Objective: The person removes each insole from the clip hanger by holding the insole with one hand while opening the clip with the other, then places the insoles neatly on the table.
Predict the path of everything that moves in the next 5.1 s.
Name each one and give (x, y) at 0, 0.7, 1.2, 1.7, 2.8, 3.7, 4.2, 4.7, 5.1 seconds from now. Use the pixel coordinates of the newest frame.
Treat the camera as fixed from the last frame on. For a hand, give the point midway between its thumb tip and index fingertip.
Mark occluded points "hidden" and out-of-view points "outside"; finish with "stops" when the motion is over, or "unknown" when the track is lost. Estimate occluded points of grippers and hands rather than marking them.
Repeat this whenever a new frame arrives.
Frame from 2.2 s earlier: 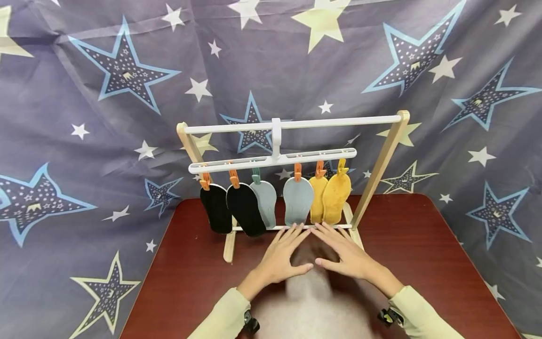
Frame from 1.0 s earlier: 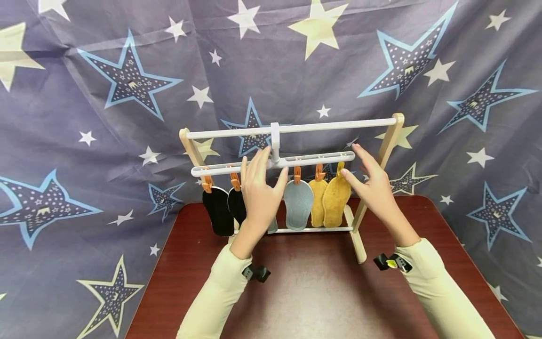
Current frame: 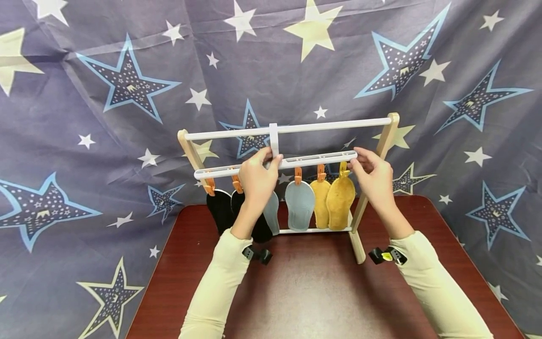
left hand: (272, 152) (277, 150) (274, 151) (277, 163) (339, 179) (338, 171) stops
right hand: (344, 153) (351, 154) (350, 155) (354, 167) (348, 186) (349, 195) (349, 199) stops

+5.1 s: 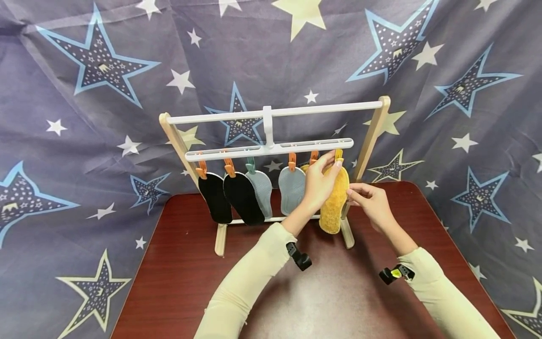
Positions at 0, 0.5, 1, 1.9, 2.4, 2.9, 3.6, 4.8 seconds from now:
yellow insole: (335, 201) (337, 201) (338, 202) (337, 202) (337, 203) (337, 203) (336, 203) (346, 208)
right hand: (339, 188) (339, 189) (342, 190) (342, 190) (342, 191) (342, 191) (341, 193) (350, 197)

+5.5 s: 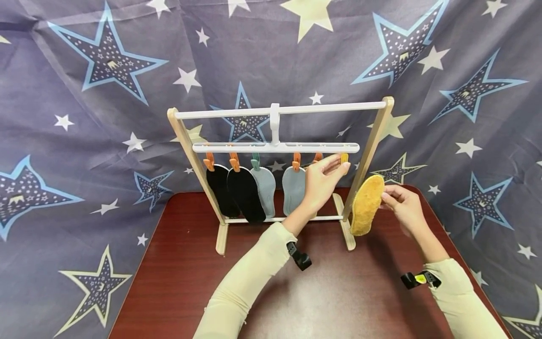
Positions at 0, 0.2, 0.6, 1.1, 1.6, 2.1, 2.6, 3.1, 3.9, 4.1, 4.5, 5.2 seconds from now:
yellow insole: (367, 204) (373, 200) (377, 200) (376, 210) (373, 214) (371, 219) (370, 222) (369, 225) (369, 230) (368, 233) (368, 237) (369, 242)
right hand: (371, 192) (376, 187) (381, 185) (377, 194) (373, 198) (370, 200) (368, 204) (367, 207) (366, 213) (366, 215) (364, 219) (365, 226)

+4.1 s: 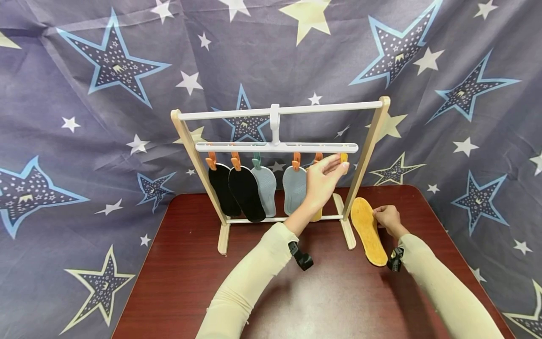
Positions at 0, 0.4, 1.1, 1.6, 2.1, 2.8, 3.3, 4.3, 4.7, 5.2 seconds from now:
yellow insole: (368, 231) (367, 235) (368, 240) stops
left hand: (337, 160) (337, 160) (337, 161) (336, 161) (336, 161) (337, 160) (338, 159) (335, 164) (311, 160) (310, 161)
right hand: (365, 214) (363, 218) (364, 224) (365, 225) (364, 225) (364, 224) (364, 225) (366, 210) (360, 195) (340, 187)

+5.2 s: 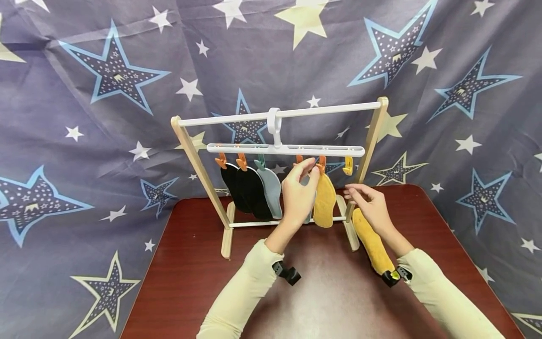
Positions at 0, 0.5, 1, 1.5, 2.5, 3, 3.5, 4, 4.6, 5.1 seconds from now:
right hand: (341, 188) (327, 192) (330, 193) (339, 193) (334, 193) stops

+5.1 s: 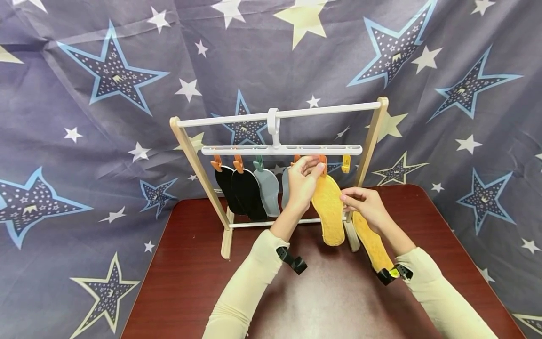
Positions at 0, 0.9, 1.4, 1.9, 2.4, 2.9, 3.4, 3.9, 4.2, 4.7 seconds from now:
yellow insole: (328, 208) (329, 208) (328, 208) (329, 208) (330, 208) (332, 210) (333, 210) (339, 210) (343, 208) (351, 205)
right hand: (332, 196) (333, 195) (333, 195) (333, 195) (334, 195) (335, 195) (337, 196) (343, 196) (347, 195) (356, 191)

